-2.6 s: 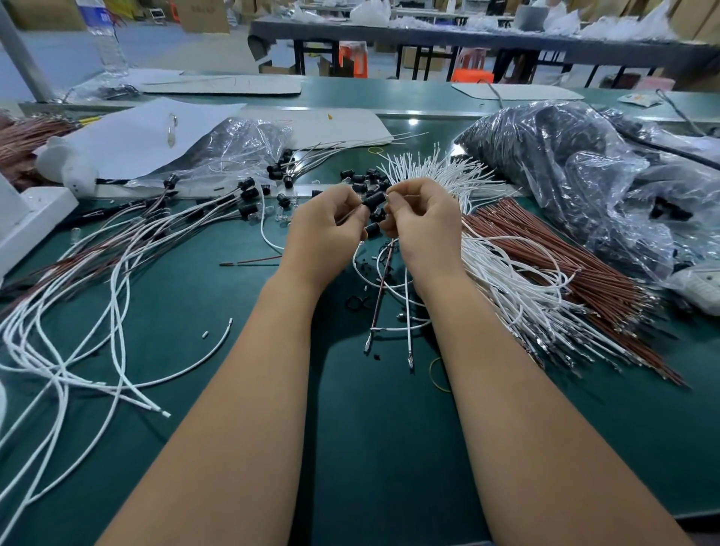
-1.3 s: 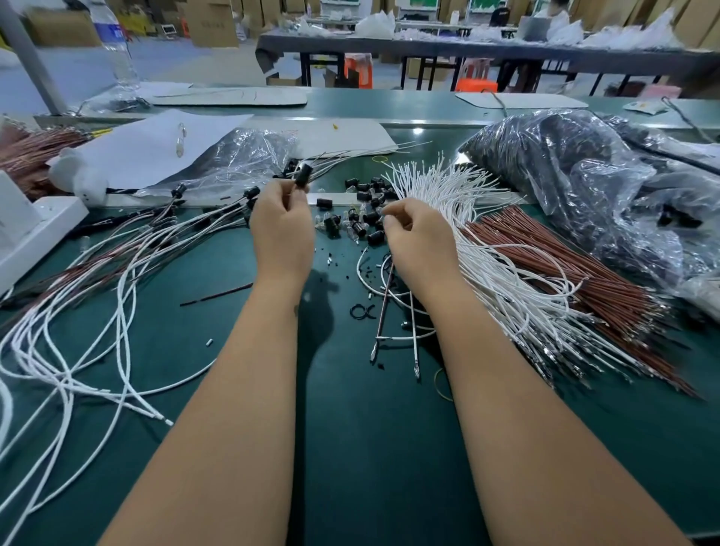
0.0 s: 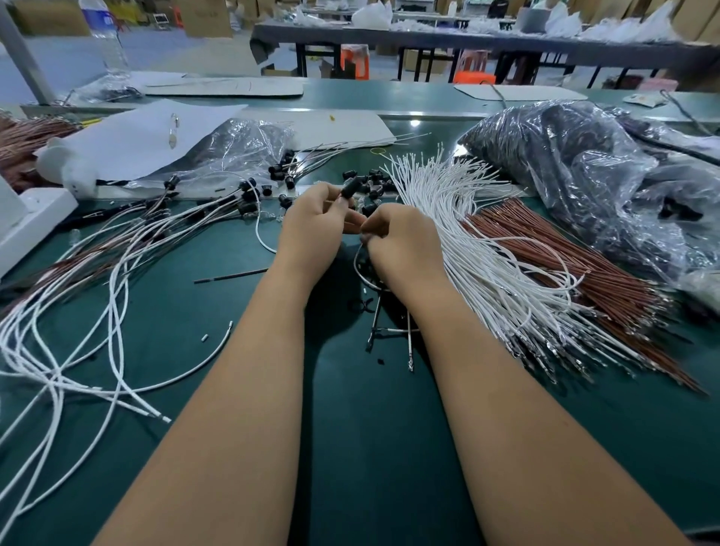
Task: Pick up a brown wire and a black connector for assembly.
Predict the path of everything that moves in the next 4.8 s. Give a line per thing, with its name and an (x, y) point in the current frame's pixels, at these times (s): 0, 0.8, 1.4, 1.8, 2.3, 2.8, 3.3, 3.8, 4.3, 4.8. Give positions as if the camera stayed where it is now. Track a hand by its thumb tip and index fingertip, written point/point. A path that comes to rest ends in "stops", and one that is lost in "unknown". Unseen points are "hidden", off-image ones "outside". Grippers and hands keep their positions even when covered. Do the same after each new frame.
black connector: (351, 188) (356, 187) (368, 203) (372, 207) (373, 209) (378, 211) stops
left hand: (339, 199)/(351, 207) (347, 199)/(357, 204) (359, 213)/(369, 218) (361, 215)/(372, 223) (358, 216)/(368, 221) (361, 215)/(370, 220) (364, 214)/(365, 231) (362, 215)/(366, 224) (359, 215)/(363, 226) (367, 219)/(369, 230)
right hand: (370, 232)/(360, 229) (382, 192)/(391, 195) (398, 194)/(389, 194) (391, 197)/(384, 197) (388, 199)/(381, 197) (392, 193)/(390, 194) (392, 197)/(388, 197) (397, 205)/(384, 205) (389, 208)/(384, 212) (394, 204)/(386, 207)

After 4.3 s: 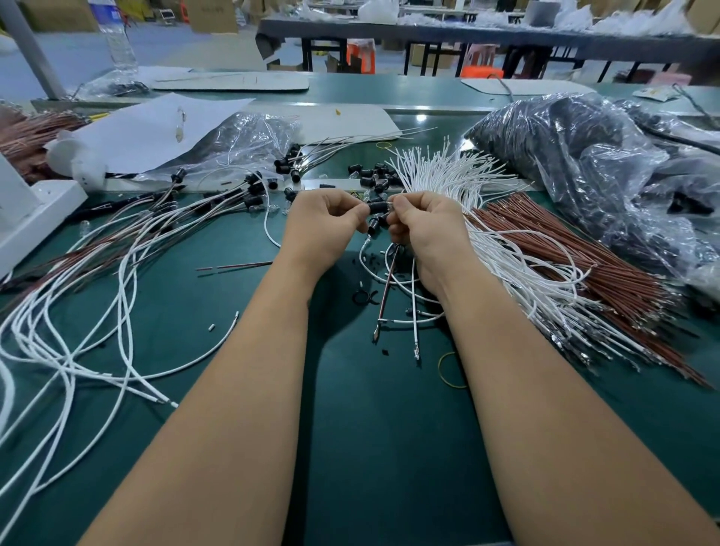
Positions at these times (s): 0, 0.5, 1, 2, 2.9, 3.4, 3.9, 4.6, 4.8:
brown wire: (242, 265) (246, 264) (239, 263) (345, 229) (251, 266) (251, 265) (248, 255) (248, 263) (254, 251)
black connector: (378, 207) (383, 206) (380, 209) (369, 173) (377, 197) (384, 198) (385, 202) stops
left hand: (365, 207)/(369, 218) (372, 211)/(374, 221) (368, 207)/(372, 222) (371, 181)/(374, 175) (361, 193)/(369, 213) (371, 201)/(375, 204) (375, 201)/(373, 210) (372, 210)/(371, 217) (373, 208)/(372, 215)
right hand: (395, 200)/(390, 203) (399, 196)/(392, 198) (397, 199)/(390, 202) (410, 182)/(401, 181) (401, 188)/(403, 192) (397, 182)/(406, 199) (398, 187)/(406, 200) (393, 194)/(398, 206) (393, 193)/(398, 208)

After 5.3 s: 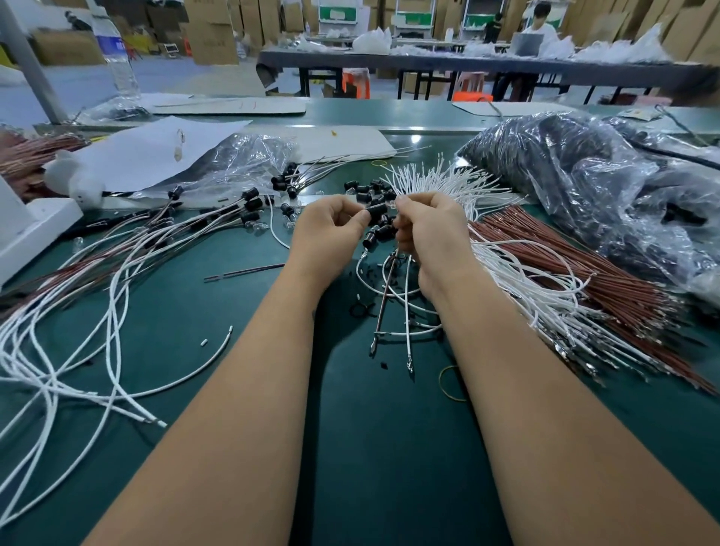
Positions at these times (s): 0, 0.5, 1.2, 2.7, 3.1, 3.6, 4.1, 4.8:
right hand: (398, 201)/(398, 202) (400, 198)/(397, 201) (391, 205)/(396, 208) (386, 214)/(388, 223) (387, 212)/(387, 222) (397, 203)/(393, 204) (396, 203)/(396, 211) (388, 207)/(387, 212)

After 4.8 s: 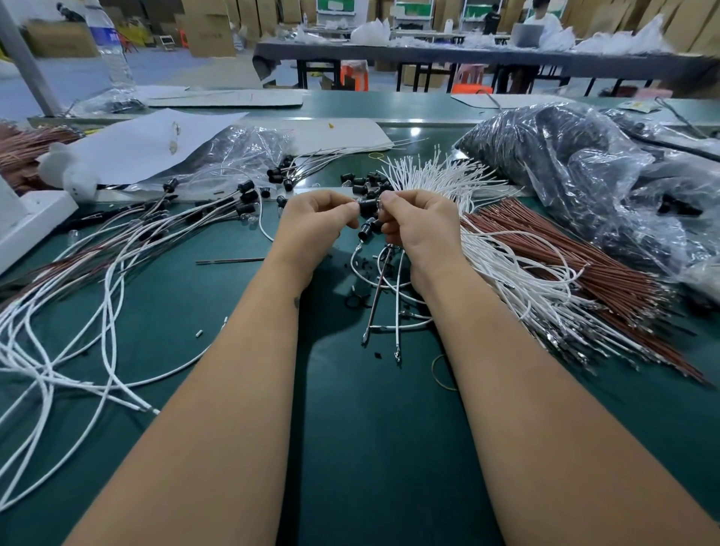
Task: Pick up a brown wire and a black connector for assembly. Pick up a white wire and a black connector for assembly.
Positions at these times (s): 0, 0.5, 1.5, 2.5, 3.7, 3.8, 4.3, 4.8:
brown wire: (237, 260) (229, 263) (232, 262) (252, 265) hidden hidden hidden hidden
black connector: (368, 208) (368, 213) (369, 210) (377, 192) hidden hidden hidden hidden
left hand: (354, 206)/(361, 212) (360, 213)/(360, 217) (363, 206)/(361, 214) (366, 198)/(368, 202) (114, 169)/(135, 174) (144, 228)/(165, 229) (376, 215)/(393, 221) (352, 215)/(382, 154)
right hand: (384, 198)/(383, 203) (378, 204)/(376, 206) (377, 201)/(378, 207) (387, 193)/(388, 188) (399, 199)/(386, 185) (402, 199)/(388, 186) (423, 233)/(426, 231) (426, 188)/(415, 182)

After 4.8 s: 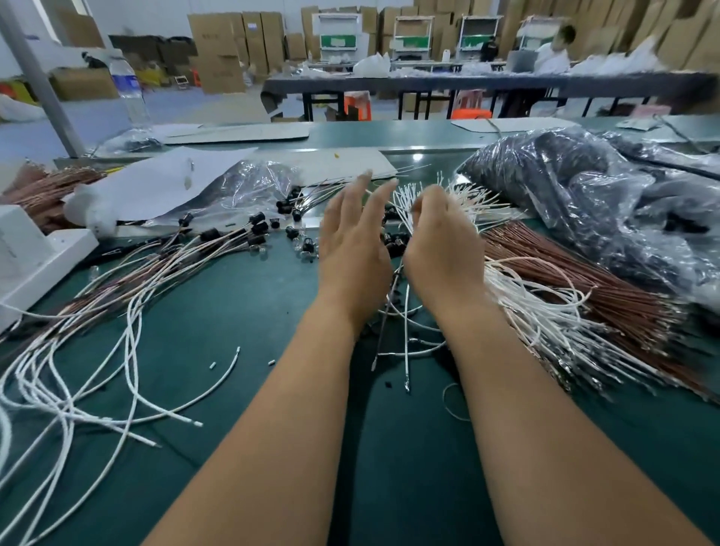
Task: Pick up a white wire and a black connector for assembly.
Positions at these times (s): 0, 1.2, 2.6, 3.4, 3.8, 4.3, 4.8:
white wire: hidden (395, 222) (377, 227) stops
black connector: hidden (326, 233) (346, 215) (347, 219) (354, 223) (360, 225) (364, 225)
left hand: (360, 243)/(387, 185) (350, 224)/(351, 226) (348, 225)/(342, 210) (355, 228)/(353, 214) (359, 233)/(359, 217) (362, 233)/(358, 216) (365, 232)/(362, 220)
right hand: (430, 216)/(420, 210) (417, 234)/(407, 239) (387, 227)/(378, 224) (395, 226)/(383, 225) (395, 231)/(386, 233) (388, 230)/(384, 231) (390, 226)/(384, 234)

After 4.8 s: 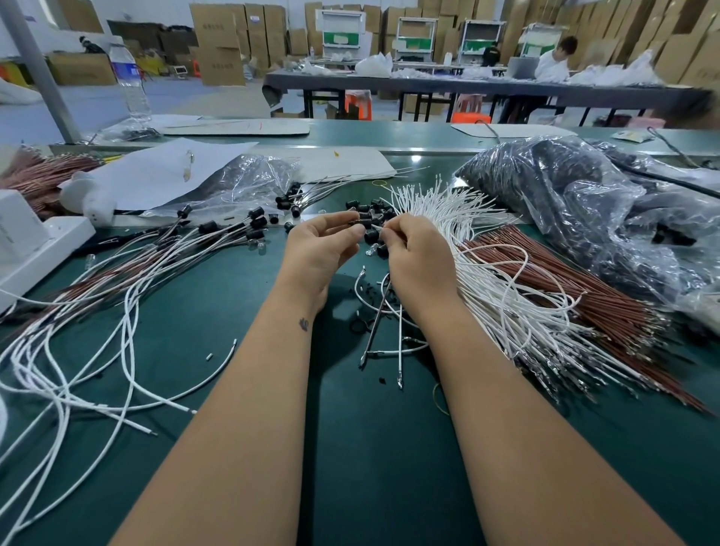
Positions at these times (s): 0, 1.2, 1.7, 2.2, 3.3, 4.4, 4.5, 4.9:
white wire: (380, 229) (381, 235) (383, 226) hidden (325, 221) (245, 266) (250, 263) (325, 228)
black connector: (362, 224) (373, 230) (374, 226) (375, 234) (385, 225) (359, 220) (360, 224) (379, 238)
left hand: (363, 231)/(360, 219) (376, 236)/(372, 228) (374, 239)/(368, 227) (377, 245)/(368, 234) (255, 205)/(256, 214) (326, 224)/(335, 235) (330, 228)/(339, 239) (280, 235)/(283, 229)
right hand: (388, 226)/(381, 234) (389, 237)/(382, 235) (388, 242)/(377, 219) (389, 243)/(376, 219) (397, 227)/(388, 216) (364, 229)/(369, 202) (358, 232)/(361, 208) (378, 235)/(386, 237)

